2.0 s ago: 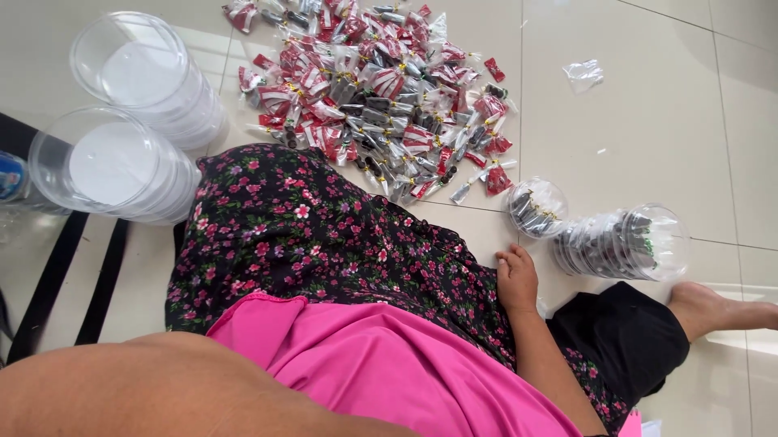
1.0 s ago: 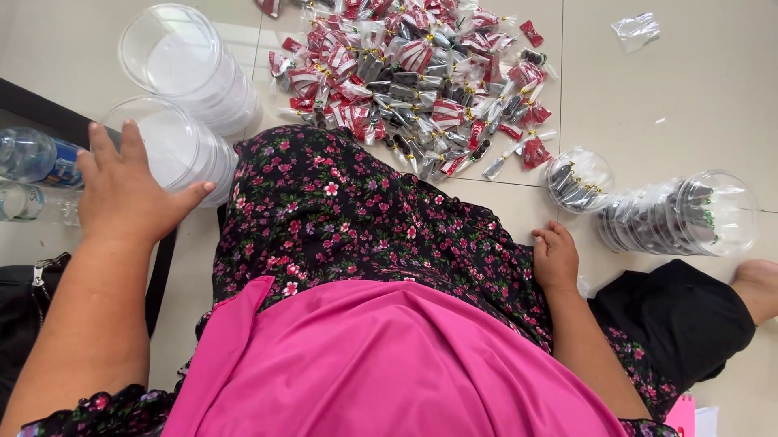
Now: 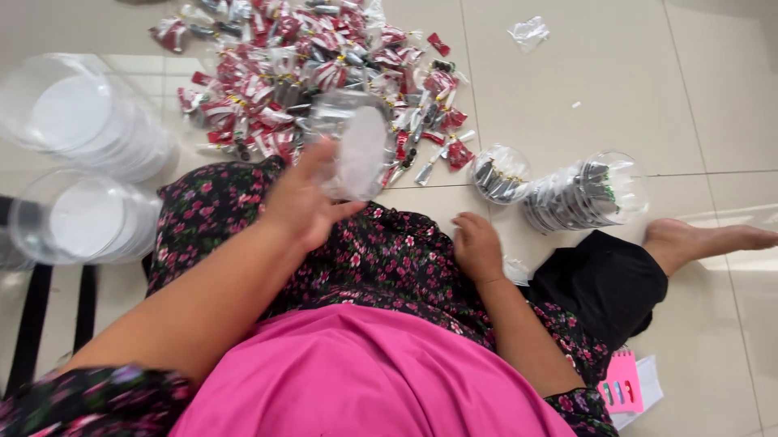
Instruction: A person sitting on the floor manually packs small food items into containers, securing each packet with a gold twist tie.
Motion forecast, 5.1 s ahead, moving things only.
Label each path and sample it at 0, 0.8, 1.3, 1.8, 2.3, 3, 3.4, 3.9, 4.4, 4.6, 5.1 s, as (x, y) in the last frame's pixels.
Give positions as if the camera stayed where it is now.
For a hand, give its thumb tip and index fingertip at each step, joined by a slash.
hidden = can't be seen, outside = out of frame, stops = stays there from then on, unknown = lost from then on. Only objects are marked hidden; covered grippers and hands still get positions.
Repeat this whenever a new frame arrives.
clear round container with white liner: (354, 147) (433, 200) (430, 187) (432, 187) (431, 189) (426, 191) (426, 195) stops
clear round plastic lid: (342, 143) (430, 209) (426, 202) (430, 203) (428, 207) (424, 210) (424, 213) stops
left hand: (327, 149)/(340, 145) (418, 239)/(429, 193) (403, 190)/(394, 184) (402, 196)/(407, 197) (399, 199)/(407, 200) (396, 195)/(405, 198) (396, 199)/(405, 204) (399, 200)/(408, 194) (402, 197)/(423, 188) stops
right hand: (457, 235)/(452, 224) (464, 218)/(453, 209) (458, 208)/(464, 186) (404, 234)/(455, 173) (400, 238)/(438, 177) (406, 238)/(420, 187) (400, 246)/(419, 185) (402, 247)/(398, 205) (433, 208)/(434, 185) (428, 210)/(431, 184) (415, 219)/(418, 191)

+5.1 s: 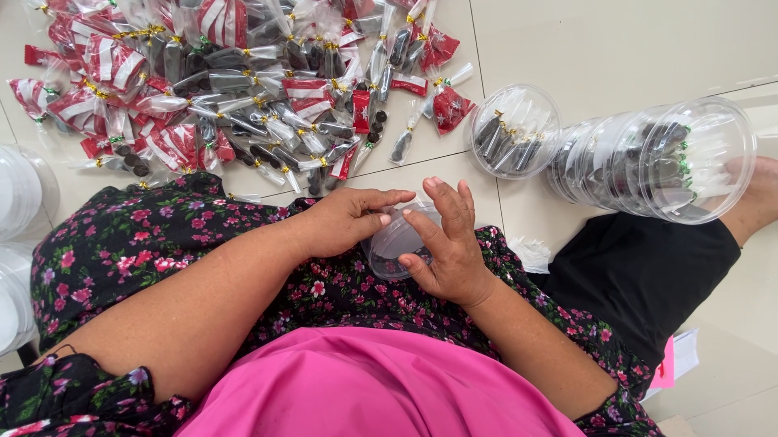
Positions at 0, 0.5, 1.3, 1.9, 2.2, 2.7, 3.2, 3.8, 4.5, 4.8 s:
clear round container with white liner: (400, 239) (399, 239) (395, 239) (395, 228) (394, 230) (392, 230) (399, 229) (394, 219) stops
clear round plastic lid: (404, 240) (404, 240) (401, 240) (416, 250) (483, 211) (468, 199) (478, 185) stops
left hand: (386, 216)/(411, 192) (391, 221)/(411, 190) (380, 206)/(401, 189) (375, 210)/(380, 184) (373, 211)/(376, 189) (374, 209)/(372, 187) (387, 209)/(389, 184) (300, 98)/(296, 83) (321, 150)/(322, 130) (323, 130)/(322, 114)
right hand: (398, 257)/(400, 211) (387, 281)/(382, 235) (405, 253)/(400, 207) (434, 249)/(424, 221) (509, 227)/(501, 205) (455, 223)/(458, 211) (451, 216)/(441, 202) (442, 215)/(436, 206) stops

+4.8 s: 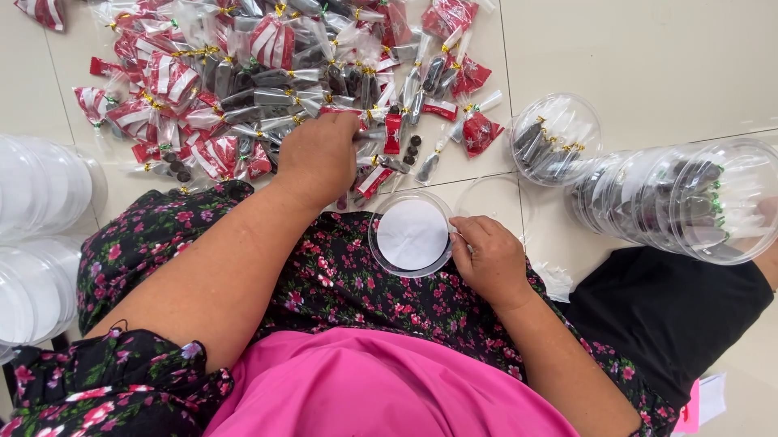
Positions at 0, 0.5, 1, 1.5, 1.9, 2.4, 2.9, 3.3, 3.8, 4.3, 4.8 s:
bunch of dark snack packets with gold ties: hidden (390, 151) (473, 225) (486, 235) (498, 230) (478, 228) (493, 214) stops
left hand: (349, 146)/(349, 130) (394, 148)/(400, 138) (423, 204)/(450, 189) (394, 166)/(402, 159) (382, 169)/(382, 158) (445, 222)/(437, 216) (438, 139)/(434, 121) (425, 134)/(438, 110) (436, 207)/(444, 192) (364, 177)/(350, 154) (420, 135)/(435, 99)
right hand: (456, 233)/(452, 222) (455, 234)/(452, 214) (472, 233)/(471, 217) (464, 237)/(462, 226) (479, 224)/(471, 215) (476, 234)/(469, 200) (490, 210)/(477, 208) (489, 210)/(483, 197) (477, 215)/(487, 197) (478, 217)/(493, 203) (483, 222)/(492, 201)

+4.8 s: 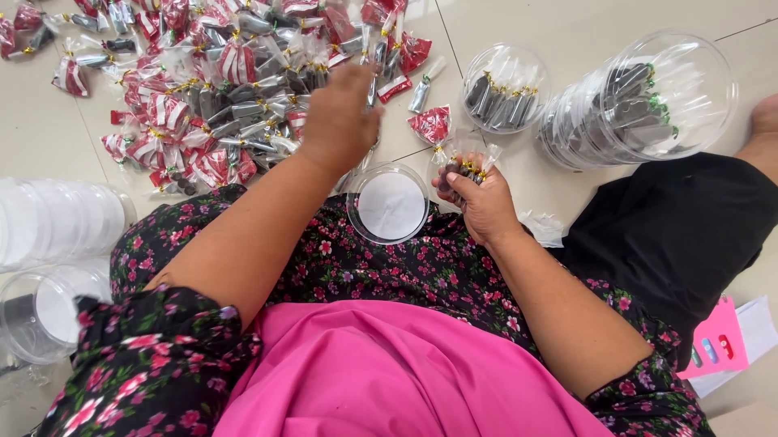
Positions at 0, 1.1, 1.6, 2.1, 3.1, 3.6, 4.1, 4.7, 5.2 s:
bunch of dark snack packets with gold ties: (464, 170) (461, 173) (467, 177) (462, 176) (441, 180) (440, 187) (460, 180) (451, 197) (459, 183)
left hand: (373, 113)/(374, 77) (343, 126)/(355, 113) (298, 123)/(278, 106) (327, 171)/(306, 164) (392, 185)/(382, 177) (437, 187)/(420, 199) (378, 142)/(374, 136) (429, 196)/(435, 191) (340, 116)/(342, 83)
right hand: (453, 179)/(458, 159) (447, 181)/(454, 163) (450, 182)/(459, 163) (448, 182)/(456, 164) (431, 187)/(435, 168) (419, 205)/(431, 177) (436, 199)/(449, 168) (445, 205)/(442, 184) (445, 204)/(452, 162)

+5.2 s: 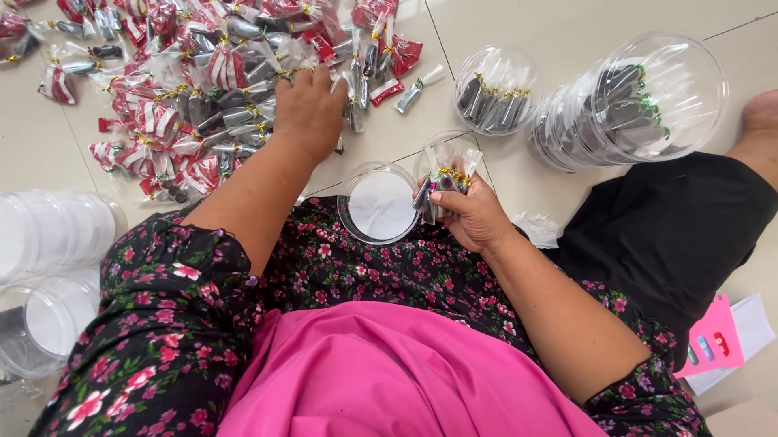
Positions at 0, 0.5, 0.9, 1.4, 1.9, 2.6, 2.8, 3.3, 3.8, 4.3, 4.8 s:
clear round container with white liner: (379, 204) (379, 204) (379, 204) (379, 204) (379, 204) (370, 222) (377, 213) (354, 158) (390, 216) (405, 216) (405, 216)
bunch of dark snack packets with gold ties: (451, 178) (453, 178) (450, 178) (447, 194) (444, 218) (457, 174) (464, 163) stops
dark snack packet with pink tie: (424, 191) (425, 193) (423, 193) (429, 221) (426, 254) hidden hidden hidden (480, 205) (449, 199) (410, 219)
left hand: (331, 115)/(333, 81) (315, 103)/(325, 87) (319, 117)/(326, 99) (409, 162)/(421, 120) (420, 190)/(425, 178) (358, 212)/(351, 191) (358, 198)/(348, 183) (329, 162)/(327, 146) (365, 197)/(361, 188) (361, 173)/(357, 163) (366, 177)/(365, 168)
right hand: (438, 199)/(443, 159) (439, 201)/(443, 154) (436, 202)/(439, 157) (435, 217)/(432, 183) (416, 232)/(408, 219) (467, 194)/(493, 148) (485, 191)/(481, 172) (414, 239)/(406, 229) (478, 213)/(484, 199) (467, 197)/(469, 171) (432, 216)/(427, 208)

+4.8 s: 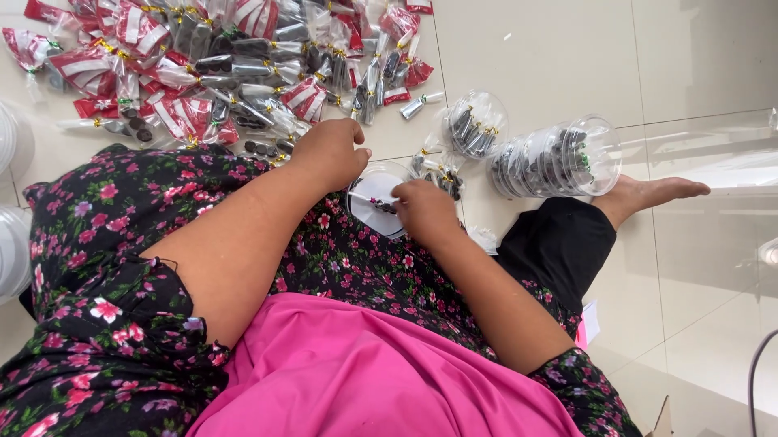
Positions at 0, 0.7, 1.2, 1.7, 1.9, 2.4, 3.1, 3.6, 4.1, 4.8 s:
dark snack packet with pink tie: (378, 204) (412, 172) (408, 178) (413, 184) (412, 181) (406, 175) (376, 186) (376, 193) (380, 188) (360, 184)
left hand: (361, 154)/(356, 145) (394, 188)/(402, 174) (397, 190)/(396, 183) (399, 200)/(401, 191) (400, 202)/(399, 194) (395, 195)/(395, 188) (380, 177)/(376, 176) (376, 178)/(370, 182) (371, 175)/(363, 166) (369, 181)/(351, 177)
right hand: (400, 206)/(396, 197) (419, 179)/(418, 170) (418, 186)/(416, 176) (423, 178)/(422, 178) (421, 179)/(419, 172) (427, 177)/(429, 163) (386, 210)/(387, 194) (382, 213)/(381, 197) (386, 210)/(389, 196) (372, 198)/(373, 192)

